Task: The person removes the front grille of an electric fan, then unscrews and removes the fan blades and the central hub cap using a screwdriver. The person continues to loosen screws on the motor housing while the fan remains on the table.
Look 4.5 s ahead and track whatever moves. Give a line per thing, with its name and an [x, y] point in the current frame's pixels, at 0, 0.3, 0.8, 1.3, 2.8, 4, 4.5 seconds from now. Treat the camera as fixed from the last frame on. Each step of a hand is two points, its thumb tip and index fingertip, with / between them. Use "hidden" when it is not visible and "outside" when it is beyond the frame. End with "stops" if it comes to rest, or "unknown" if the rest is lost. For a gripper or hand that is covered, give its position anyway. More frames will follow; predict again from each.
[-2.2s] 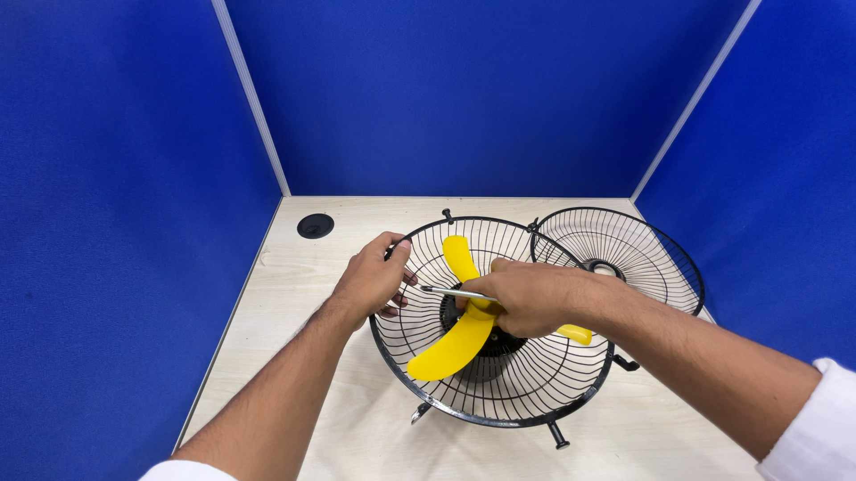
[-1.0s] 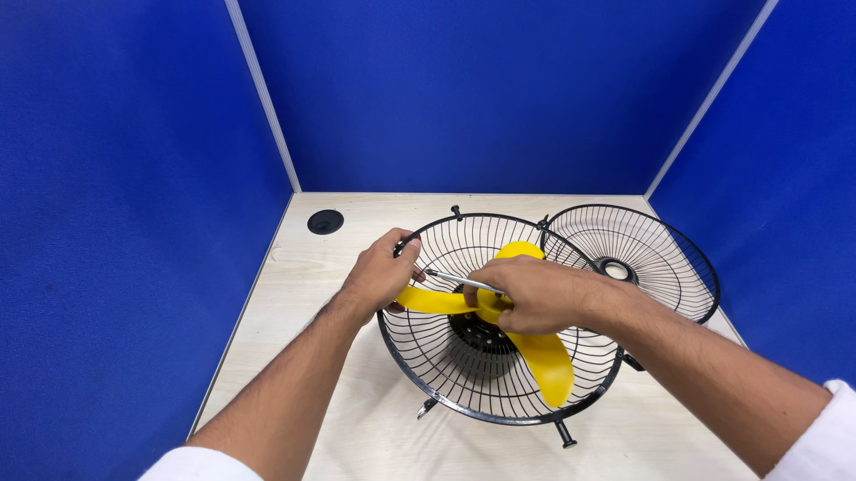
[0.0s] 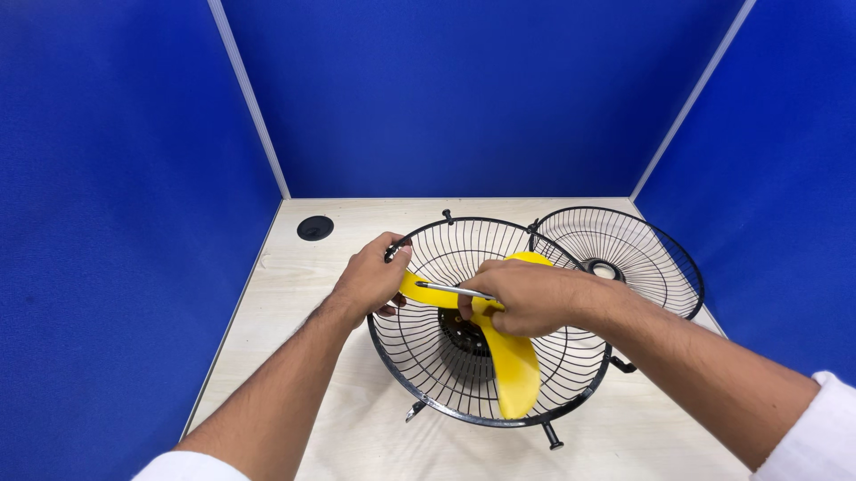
black-handled screwdriver: [484, 295] [490, 279] [489, 302] [490, 287] [486, 299] [489, 296] [484, 292]
right hand: [504, 323]/[473, 317] [473, 322]/[483, 262] [507, 329]/[465, 318] [479, 329]/[478, 274] [508, 322]/[463, 318] [499, 323]/[459, 318] [477, 324]/[473, 288]

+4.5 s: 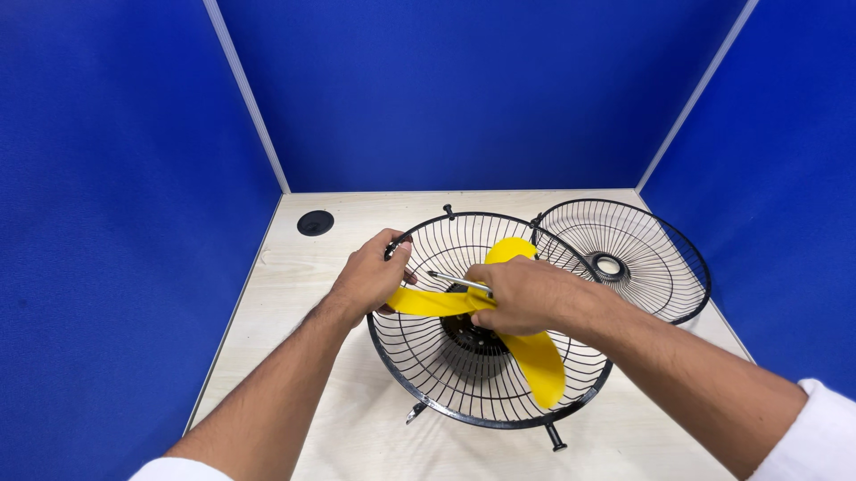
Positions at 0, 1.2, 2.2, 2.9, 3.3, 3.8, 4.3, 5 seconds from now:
black-handled screwdriver: [487, 289] [481, 296] [488, 289] [493, 279] [488, 283] [499, 273] [490, 288] [499, 278]
right hand: [480, 322]/[476, 284] [497, 326]/[464, 308] [490, 326]/[470, 291] [473, 318]/[489, 268] [489, 327]/[468, 288] [477, 308]/[457, 284] [485, 327]/[474, 283] [482, 318]/[487, 271]

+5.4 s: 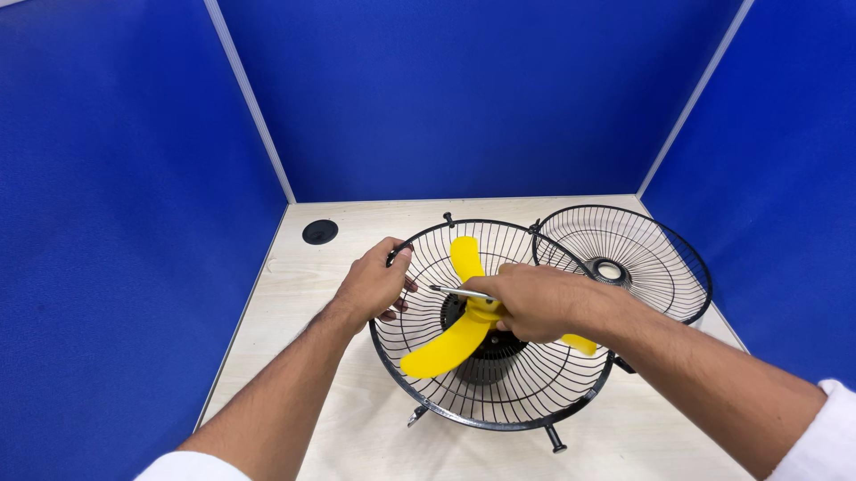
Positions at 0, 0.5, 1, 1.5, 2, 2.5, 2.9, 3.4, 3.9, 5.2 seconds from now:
yellow three-blade fan propeller: [483, 306] [492, 308] [493, 300] [493, 310] [499, 311] [499, 300] [507, 277] [585, 212] [649, 245] [610, 265]
black-handled screwdriver: [490, 298] [492, 303] [508, 285] [496, 305] [508, 305] [506, 299] [519, 279] [646, 225] [689, 258] [692, 282]
left hand: [400, 253]/[407, 254] [400, 249]/[406, 252] [413, 264]/[409, 253] [410, 266]/[411, 251] [431, 301]/[418, 219] [393, 321]/[426, 277] [394, 302]/[426, 283] [410, 286]/[412, 264] [404, 293]/[362, 248] [380, 296]/[397, 290]
right hand: [500, 332]/[468, 295] [516, 326]/[462, 308] [489, 313]/[468, 299] [513, 333]/[471, 313] [523, 326]/[473, 325] [519, 319]/[492, 332] [528, 300]/[505, 313] [595, 226]/[586, 226] [638, 252]/[634, 232] [662, 245]/[649, 260]

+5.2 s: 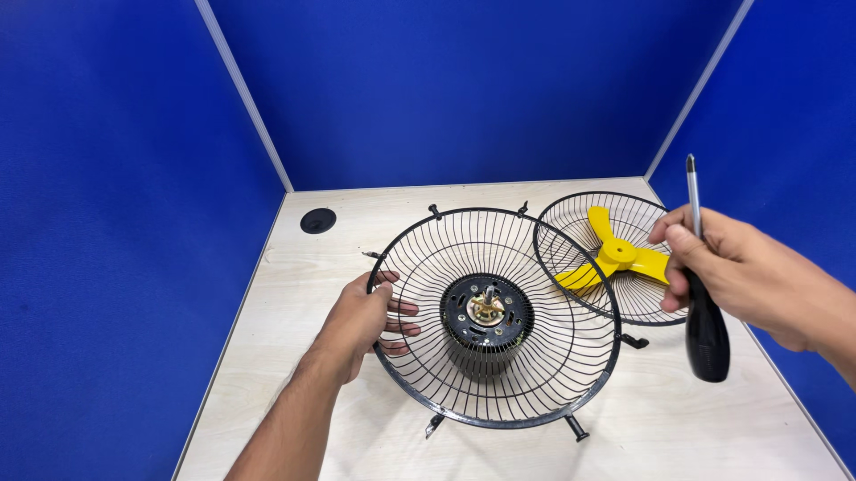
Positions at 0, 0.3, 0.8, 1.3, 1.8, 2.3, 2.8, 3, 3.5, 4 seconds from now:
black-handled screwdriver: [700, 267] [651, 306] [632, 318] [603, 300] [550, 266] [538, 280] [534, 277] [537, 279] [537, 287] [543, 281]
left hand: [377, 288]/[395, 281] [378, 287]/[394, 277] [382, 284]/[398, 277] [391, 274]/[396, 269] [496, 331]/[490, 292] [477, 314]/[474, 307] [499, 324]/[486, 292] [504, 323]/[483, 303] [488, 325]/[476, 313] [496, 337]/[472, 306]
right hand: [669, 230]/[654, 245] [616, 286]/[614, 262] [620, 292]/[605, 271] [590, 297]/[588, 285] [521, 269]/[531, 274] [510, 299]/[511, 298] [506, 288]/[512, 297] [508, 301]/[510, 297] [505, 311]/[508, 300] [509, 279]/[523, 294]

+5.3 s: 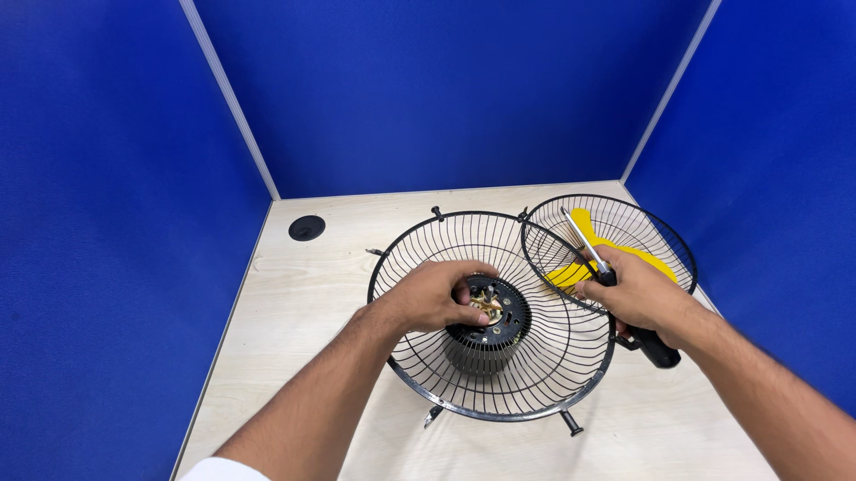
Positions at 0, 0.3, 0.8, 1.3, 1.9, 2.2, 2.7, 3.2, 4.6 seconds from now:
black-handled screwdriver: [609, 279] [608, 279] [606, 279] [513, 209] [421, 228] [425, 243] [432, 254] stops
left hand: [492, 322]/[497, 284] [488, 330]/[465, 317] [491, 330]/[465, 309] [501, 249]/[490, 240] [420, 256]/[402, 253] [424, 271]/[407, 258] [428, 286]/[414, 266] stops
right hand: [576, 289]/[585, 262] [580, 289]/[585, 263] [577, 284]/[590, 257] [507, 180]/[501, 191] [466, 314]/[484, 300] [494, 318]/[482, 315] [486, 322]/[485, 287] [501, 310]/[494, 297] [496, 297]/[487, 289]

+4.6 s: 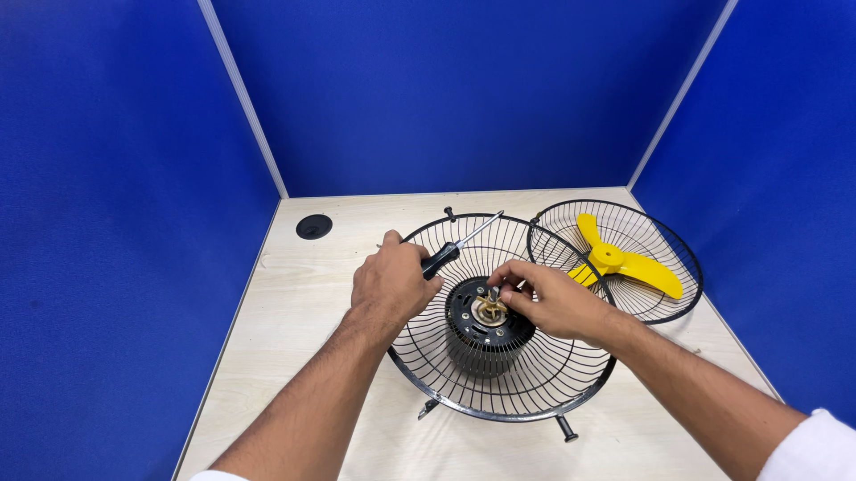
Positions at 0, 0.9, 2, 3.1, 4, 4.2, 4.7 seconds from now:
left hand: [438, 287]/[424, 269] [439, 287]/[424, 268] [435, 296]/[419, 283] [436, 309]/[420, 292] stops
right hand: [502, 297]/[493, 289] [505, 293]/[489, 284] [495, 351]/[490, 298] [495, 336]/[504, 313] [510, 332]/[488, 309] [518, 306]/[506, 289] [493, 339]/[486, 310]

